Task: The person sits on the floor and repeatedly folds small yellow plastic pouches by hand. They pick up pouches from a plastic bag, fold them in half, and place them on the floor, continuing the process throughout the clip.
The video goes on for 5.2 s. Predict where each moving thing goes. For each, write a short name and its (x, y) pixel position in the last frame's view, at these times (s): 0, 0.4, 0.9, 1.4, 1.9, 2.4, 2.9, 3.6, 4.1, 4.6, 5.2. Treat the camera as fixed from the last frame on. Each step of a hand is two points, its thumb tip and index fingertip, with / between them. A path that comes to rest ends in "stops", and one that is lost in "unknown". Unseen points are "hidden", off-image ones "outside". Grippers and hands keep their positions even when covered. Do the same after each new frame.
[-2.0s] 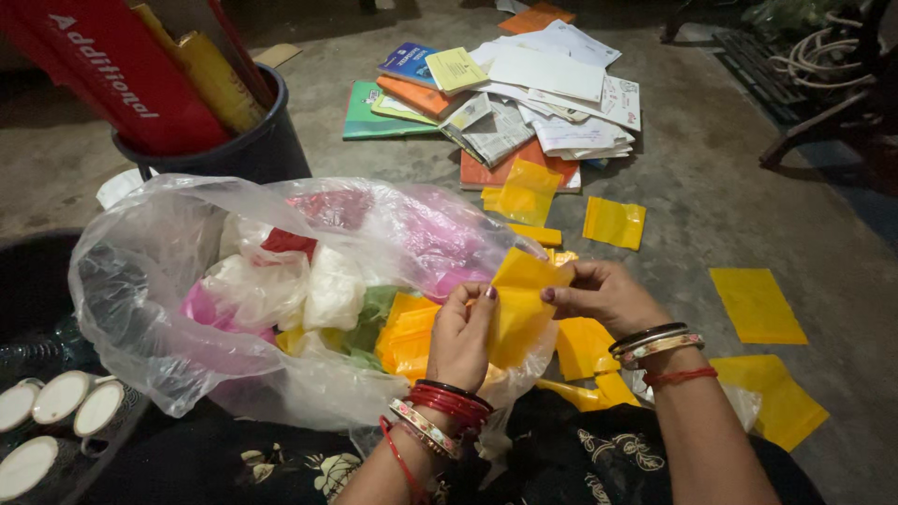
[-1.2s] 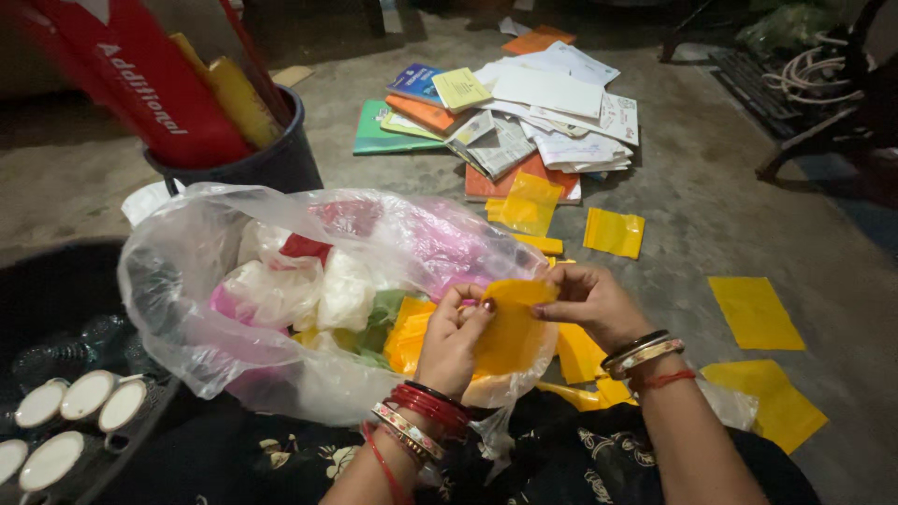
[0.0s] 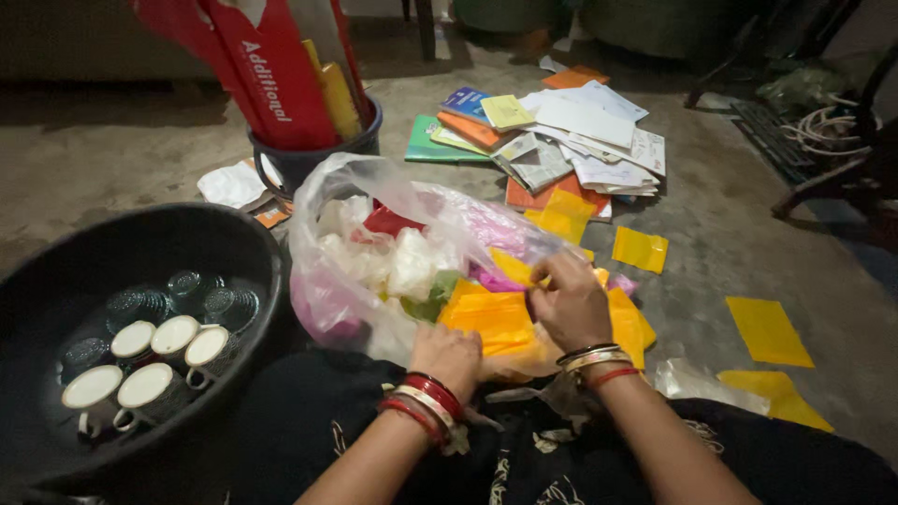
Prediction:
large clear plastic bag: (428, 267) (388, 252) (351, 247) (390, 254) (401, 256) (387, 245) (398, 254) stops
yellow plastic pouch: (491, 311) (472, 298) (449, 285) (468, 295) stops
yellow plastic pouch: hidden hidden hidden hidden (590, 319) (590, 319) (604, 326) (605, 284) (565, 292) (555, 292) (570, 311)
left hand: (470, 354)/(469, 350) (446, 334)/(447, 331) (402, 300)/(410, 272) (436, 337)/(414, 323) (437, 319)/(432, 305) (470, 313)/(464, 277) (600, 343)/(599, 324) (601, 299)/(591, 277) (569, 302)/(557, 303) (567, 305)/(550, 302) (526, 296)/(533, 297)
right hand: (535, 289)/(539, 282) (489, 336)/(476, 326) (458, 303)/(452, 288) (513, 251)/(507, 231) (506, 219)/(503, 186) (583, 254)/(587, 261) (585, 364)/(588, 352) (623, 293)/(623, 278) (576, 318)/(574, 300) (574, 312)/(561, 304) (594, 311)/(587, 298)

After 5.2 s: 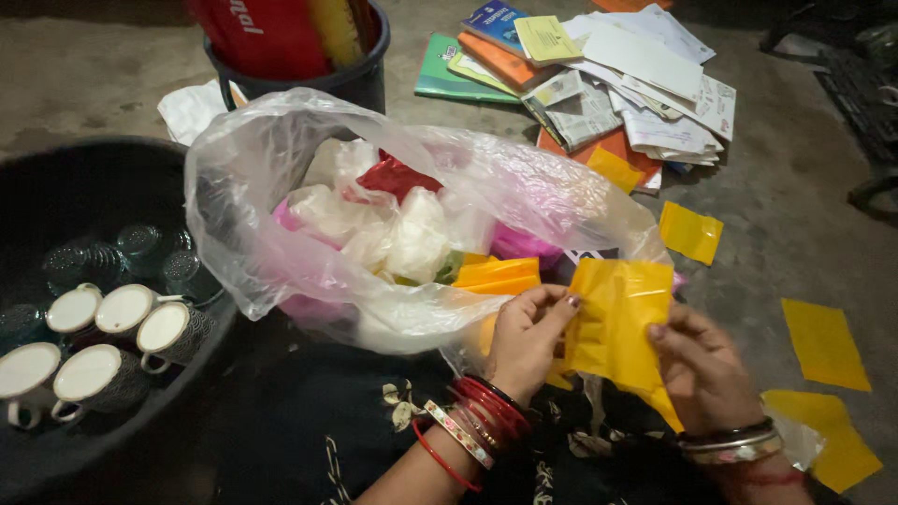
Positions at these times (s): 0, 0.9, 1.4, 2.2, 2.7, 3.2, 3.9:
yellow plastic pouch: (617, 320) (573, 238) (507, 283) (487, 284) (487, 284) (487, 284) hidden
yellow plastic pouch: hidden hidden hidden (639, 319) (644, 318) (724, 307) (620, 279)
left hand: (571, 304)/(578, 304) (500, 258)/(509, 226) (472, 244)/(474, 218) (632, 312)/(633, 300) (673, 319)/(669, 308) (709, 323)/(675, 262) (560, 284)/(545, 251)
right hand: (659, 334)/(650, 313) (585, 269)/(581, 251) (528, 284)/(505, 279) (631, 344)/(634, 324) (647, 327)/(654, 324) (731, 316)/(725, 294) (646, 286)/(644, 274)

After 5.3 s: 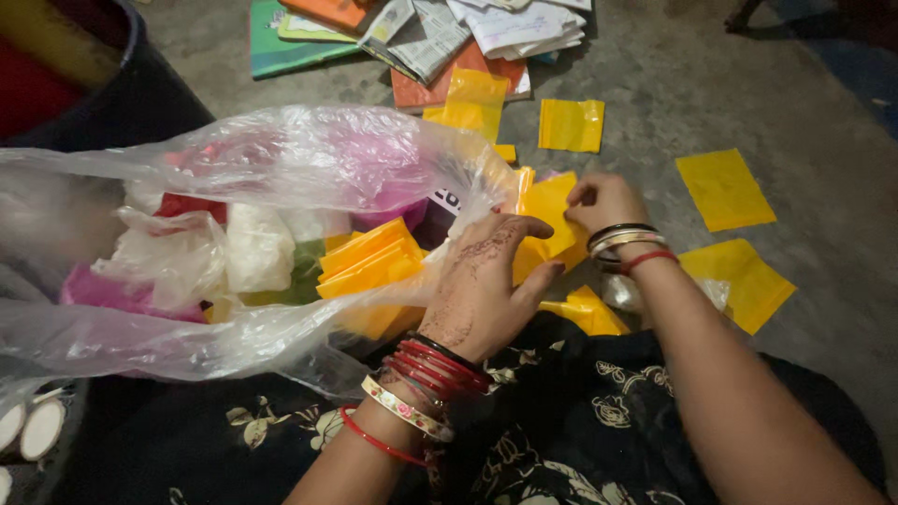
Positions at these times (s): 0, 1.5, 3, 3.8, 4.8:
yellow plastic pouch: (550, 210) (402, 222) (356, 244) stops
yellow plastic pouch: hidden hidden (544, 239) (554, 229) (508, 247)
left hand: (552, 269)/(539, 233) (358, 222)/(345, 223) (544, 278)/(521, 231) (531, 257)/(484, 175) (454, 230)/(464, 212)
right hand: (571, 214)/(576, 203) (467, 235)/(445, 213) (564, 237)/(568, 228) (587, 196)/(580, 170) (548, 215)/(534, 212)

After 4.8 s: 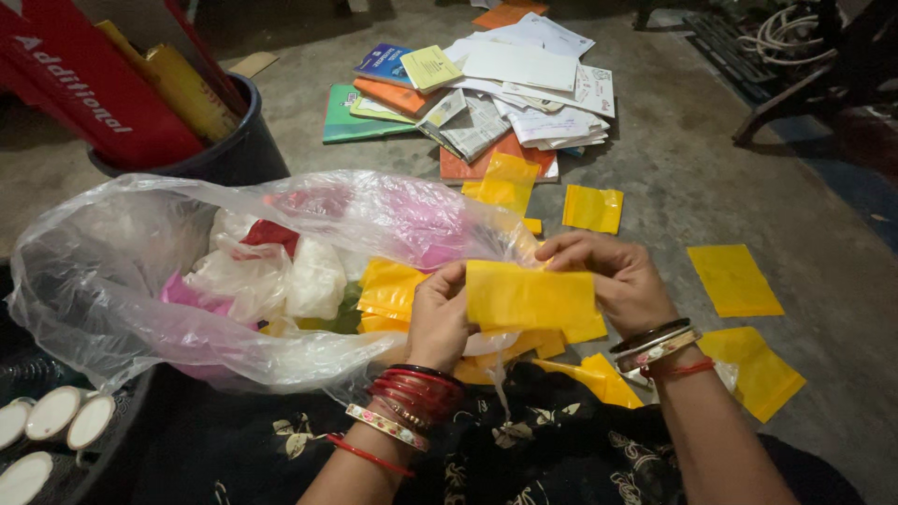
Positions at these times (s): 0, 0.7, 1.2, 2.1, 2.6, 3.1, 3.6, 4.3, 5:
large clear plastic bag: (267, 283) (267, 283) (267, 283) (312, 286) (299, 290) (281, 283) (296, 279) stops
yellow plastic pouch: (530, 299) (505, 296) (491, 295) (388, 341) (405, 315) stops
yellow plastic pouch: hidden hidden hidden (563, 308) (563, 308) (563, 308) (569, 305) (557, 259) (518, 286)
left hand: (487, 280)/(495, 267) (476, 287)/(473, 274) (448, 290)/(446, 291) (385, 419)/(387, 414) (379, 410)/(385, 393) (465, 364)/(462, 317) (575, 320)/(563, 277) (533, 276)/(520, 248) (513, 263)/(512, 254)
right hand: (565, 275)/(554, 271) (564, 258)/(527, 249) (524, 276)/(519, 268) (402, 333)/(399, 297) (402, 380)/(394, 339) (553, 263)/(549, 256) (576, 310)/(577, 302) (592, 257)/(597, 243) (544, 305)/(538, 244)

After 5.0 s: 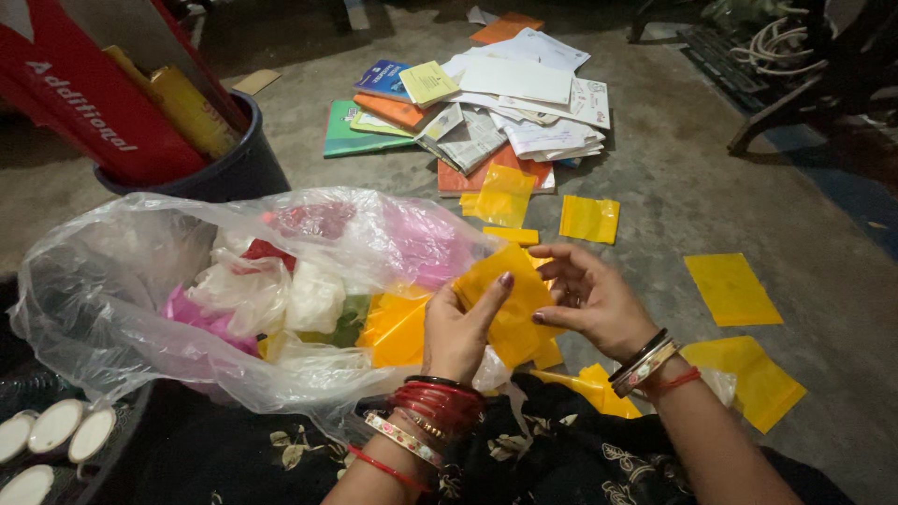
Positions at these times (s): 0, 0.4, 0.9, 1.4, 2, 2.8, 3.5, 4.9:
yellow plastic pouch: (508, 303) (504, 300) (483, 314) (436, 322) (418, 330) (402, 318) stops
yellow plastic pouch: hidden hidden hidden hidden hidden (539, 269) (573, 268) (600, 258)
left hand: (504, 279)/(504, 269) (489, 285)/(491, 275) (425, 297)/(445, 283) (396, 321)/(397, 285) (384, 333)/(382, 308) (518, 307)/(514, 288) (544, 315)/(540, 296) (554, 309)/(542, 290)
right hand: (537, 320)/(531, 258) (538, 312)/(533, 280) (531, 320)/(513, 306) (471, 329)/(463, 310) (432, 339)/(426, 328) (542, 302)/(538, 283) (599, 271)/(600, 266) (637, 256)/(638, 248)

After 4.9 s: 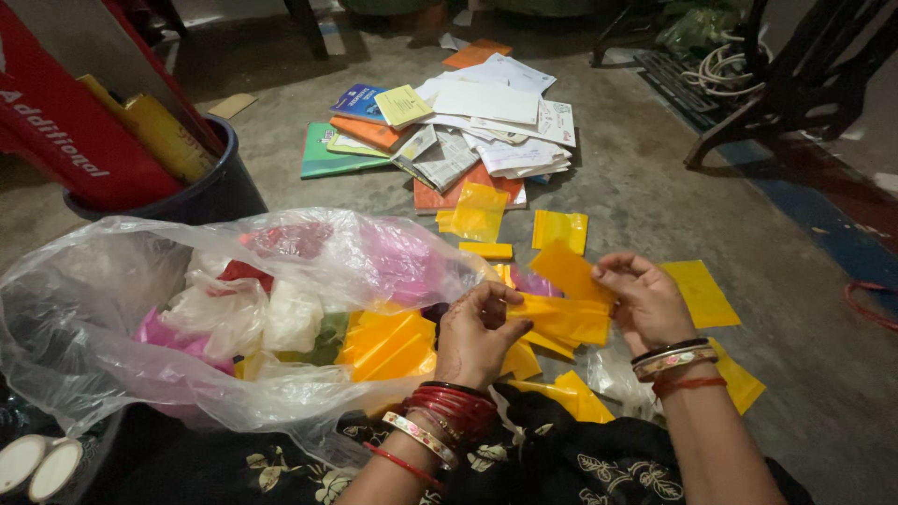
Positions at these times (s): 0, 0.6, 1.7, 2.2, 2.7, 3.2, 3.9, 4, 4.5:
yellow plastic pouch: (568, 274) (540, 286) (508, 313) (447, 305) (422, 320) (401, 327) (396, 341) (396, 337) (421, 319)
yellow plastic pouch: (561, 318) (577, 390) (577, 390) (577, 390) (577, 390) (577, 390) (577, 390) (577, 390) hidden
left hand: (526, 324)/(514, 306) (516, 286)/(506, 273) (469, 332)/(475, 314) (393, 316)/(403, 306) (380, 303)/(378, 289) (337, 285)/(353, 272) (340, 321)/(347, 305) (339, 327)/(346, 308) (307, 332)/(295, 306)
right hand: (602, 271)/(602, 263) (576, 291)/(581, 274) (537, 284)/(541, 264) (487, 320)/(477, 299) (455, 304)/(451, 295) (455, 314)/(447, 298) (446, 333)/(452, 306) (446, 323)/(452, 294) (461, 308)/(470, 289)

